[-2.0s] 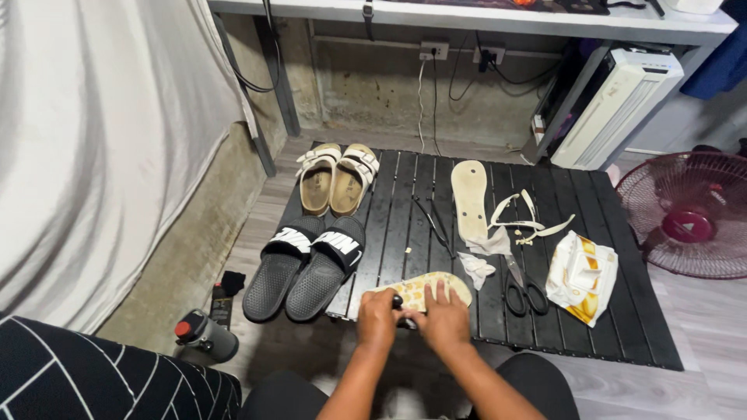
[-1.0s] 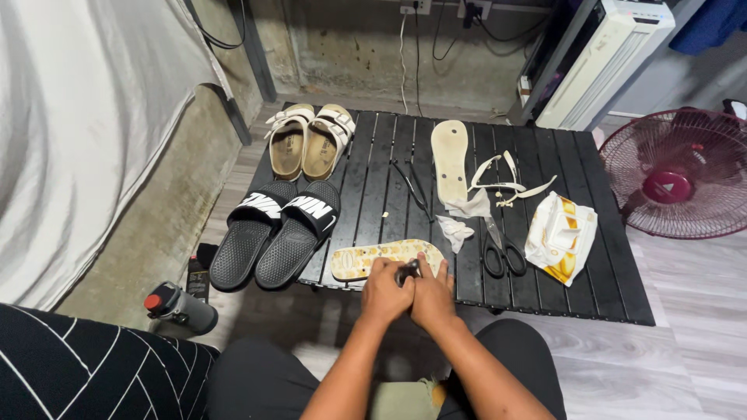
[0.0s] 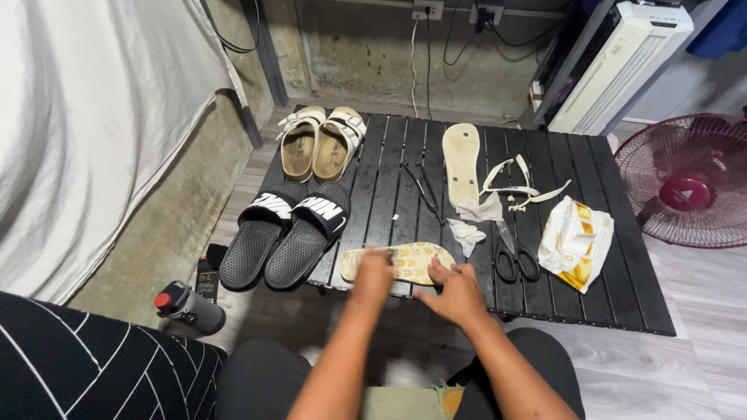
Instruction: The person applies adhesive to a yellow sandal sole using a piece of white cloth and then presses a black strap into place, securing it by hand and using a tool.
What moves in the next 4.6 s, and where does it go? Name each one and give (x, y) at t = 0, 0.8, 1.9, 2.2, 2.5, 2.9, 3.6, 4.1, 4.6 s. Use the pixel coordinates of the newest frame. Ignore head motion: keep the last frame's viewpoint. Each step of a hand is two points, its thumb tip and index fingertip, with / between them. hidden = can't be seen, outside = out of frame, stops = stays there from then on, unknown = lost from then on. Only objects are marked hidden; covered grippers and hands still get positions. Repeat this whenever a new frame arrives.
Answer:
yellow patterned sandal sole: (400, 262) (404, 264) (420, 262) (411, 268) (417, 267) (409, 266) stops
small black-handled brush: (386, 257) (442, 266) (447, 235) (443, 237) (376, 268) (408, 257) (388, 275) (416, 262) (425, 246)
left hand: (391, 264)/(392, 255) (401, 279)/(396, 267) (412, 278)/(407, 257) (391, 286)/(386, 265) (381, 284)/(365, 265) (378, 290)/(372, 267) (373, 286)/(367, 268) (375, 289)/(378, 289) (380, 290)/(382, 289)
right hand: (419, 297)/(429, 265) (434, 268)/(449, 264) (440, 233)/(450, 236) (439, 239)/(452, 240) (387, 273)/(389, 266) (407, 260)/(405, 260) (387, 279)/(391, 271) (414, 265)/(418, 259) (419, 247)/(429, 246)

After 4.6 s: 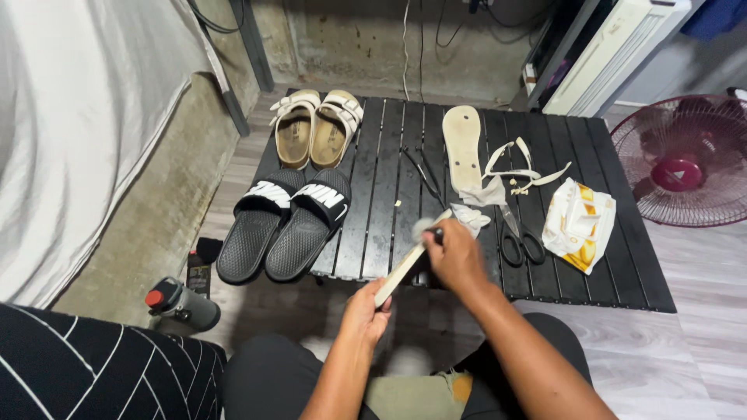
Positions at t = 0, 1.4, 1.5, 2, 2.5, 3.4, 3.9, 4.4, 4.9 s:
small black-handled brush: (431, 233) (391, 271) (422, 242) (442, 221) (437, 226) (429, 241) (430, 249) (441, 254) (449, 217)
left hand: (381, 280)/(383, 280) (399, 294)/(374, 253) (399, 294)/(369, 252) (401, 294)/(367, 249) (402, 293)/(362, 247) (418, 293)/(417, 259) (413, 291)/(415, 261) (390, 284)/(400, 260) (380, 284)/(384, 254)
right hand: (425, 235)/(435, 234) (397, 274)/(400, 266) (425, 241)/(422, 238) (437, 227)/(442, 227) (434, 231)/(439, 233) (437, 243)/(440, 238) (431, 252)/(438, 247) (434, 257)/(441, 249) (435, 225)/(445, 222)

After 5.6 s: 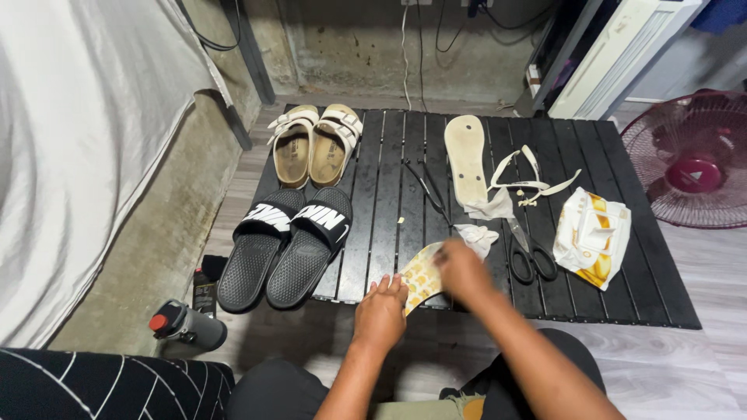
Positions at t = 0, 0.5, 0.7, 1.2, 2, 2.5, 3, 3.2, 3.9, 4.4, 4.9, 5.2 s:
yellow patterned sandal sole: (420, 278) (425, 273) (424, 272) (424, 276) (404, 265) (397, 271) stops
small black-handled brush: (440, 255) (424, 280) (454, 254) (515, 240) (509, 258) stops
black sandal strap: (428, 189) (428, 189) (428, 189) (428, 189) (436, 196) (456, 272) (460, 288) (454, 317) (467, 323) (430, 326) (443, 248) (378, 295)
left hand: (399, 307)/(404, 286) (399, 306)/(405, 287) (401, 301)/(402, 286) (412, 313)/(407, 288) (393, 296)/(390, 266) (442, 286)/(443, 262) (454, 316)/(444, 290) (456, 335)/(447, 323) (432, 353)/(433, 368) (445, 364)/(440, 370) (386, 291)/(386, 282) (359, 287)/(375, 249)
right hand: (430, 263)/(437, 258) (428, 280)/(433, 275) (452, 263)/(454, 257) (514, 229)/(519, 211) (456, 212)/(460, 208) (492, 251)/(486, 245) (459, 302)/(456, 293) (457, 313)/(467, 308) (461, 338)/(468, 346) (446, 331)/(443, 306) (445, 262)/(438, 245) (402, 327)/(391, 316)

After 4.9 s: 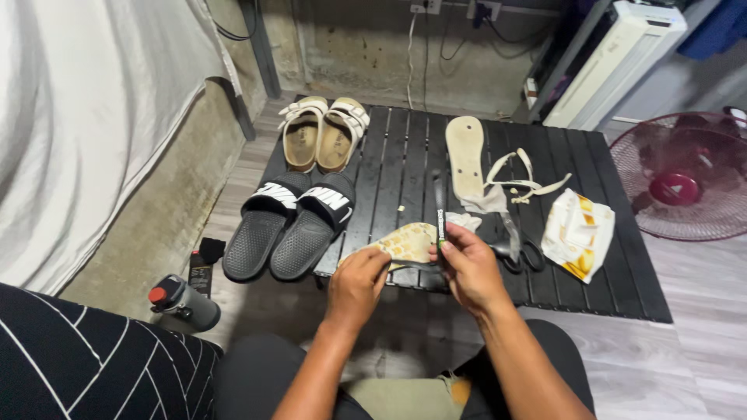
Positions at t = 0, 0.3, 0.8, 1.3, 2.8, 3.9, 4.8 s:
yellow patterned sandal sole: (400, 246) (400, 246) (400, 246) (400, 246) (400, 246) (372, 258) (408, 276)
black sandal strap: (441, 233) (381, 267) (381, 287) (389, 324) (416, 284) (395, 286) (417, 298)
left hand: (386, 268)/(386, 259) (362, 259)/(378, 227) (378, 251)/(429, 262) (410, 265)/(436, 282) (373, 276)/(377, 258) (363, 267)/(350, 259) (375, 283)/(370, 271)
right hand: (442, 246)/(437, 230) (402, 296)/(393, 283) (398, 342)/(388, 328) (401, 290)/(420, 246) (441, 230)/(431, 225) (388, 244)/(387, 237) (417, 255)/(417, 252)

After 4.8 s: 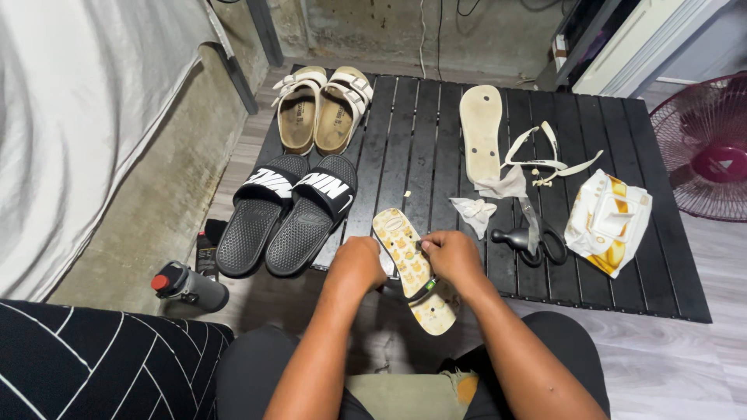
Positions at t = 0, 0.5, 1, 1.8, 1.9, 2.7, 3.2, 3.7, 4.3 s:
yellow patterned sandal sole: (412, 271) (417, 266) (417, 263) (421, 258) (419, 260) (413, 275) (405, 284) (383, 296) (375, 289)
black sandal strap: (423, 288) (431, 278) (452, 305) (479, 312) (479, 318) (447, 276) (440, 274) (436, 275) (411, 256)
black-handled scissors: (540, 239) (540, 239) (540, 239) (540, 239) (540, 239) (535, 225) (536, 220) (606, 157) (436, 284)
left hand: (376, 275)/(372, 261) (408, 259)/(395, 245) (407, 233)/(367, 220) (413, 234)/(375, 211) (414, 235)/(384, 210) (392, 239)/(370, 218) (392, 240)/(374, 224) (375, 251)/(349, 231) (385, 247)/(357, 222)
right hand: (423, 243)/(423, 239) (419, 232)/(419, 230) (418, 235)/(418, 232) (424, 238)/(425, 239) (423, 241)/(426, 240) (525, 215)/(540, 209) (530, 213)/(544, 215) (593, 151)/(615, 144) (420, 270)/(417, 235)

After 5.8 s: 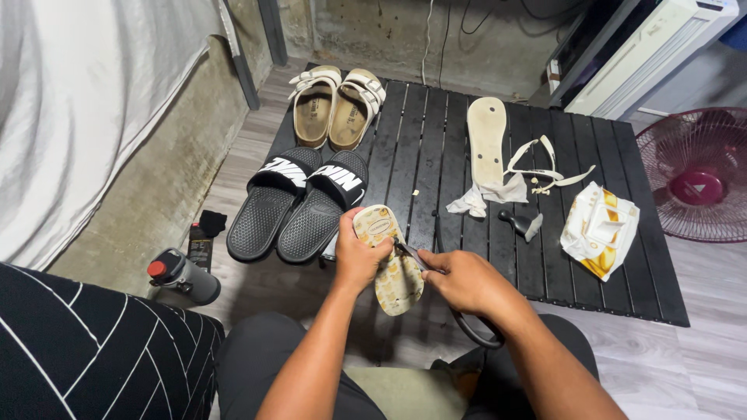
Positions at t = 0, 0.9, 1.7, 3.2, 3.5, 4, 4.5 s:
black sandal strap: (411, 253) (410, 253) (410, 257) (437, 237) stops
black-handled scissors: (449, 295) (421, 253) (422, 261) (445, 304) (442, 301) (432, 308) (442, 294)
left hand: (390, 238)/(365, 211) (389, 232)/(370, 212) (389, 237)/(369, 213) (393, 244)/(385, 221) (393, 244)/(385, 221) (390, 240)/(386, 222) (388, 239)/(377, 215)
right hand: (427, 275)/(422, 253) (407, 241)/(411, 239) (402, 244)/(411, 241) (408, 266)/(402, 254) (405, 263)/(399, 252) (398, 264)/(396, 250) (406, 258)/(401, 243)

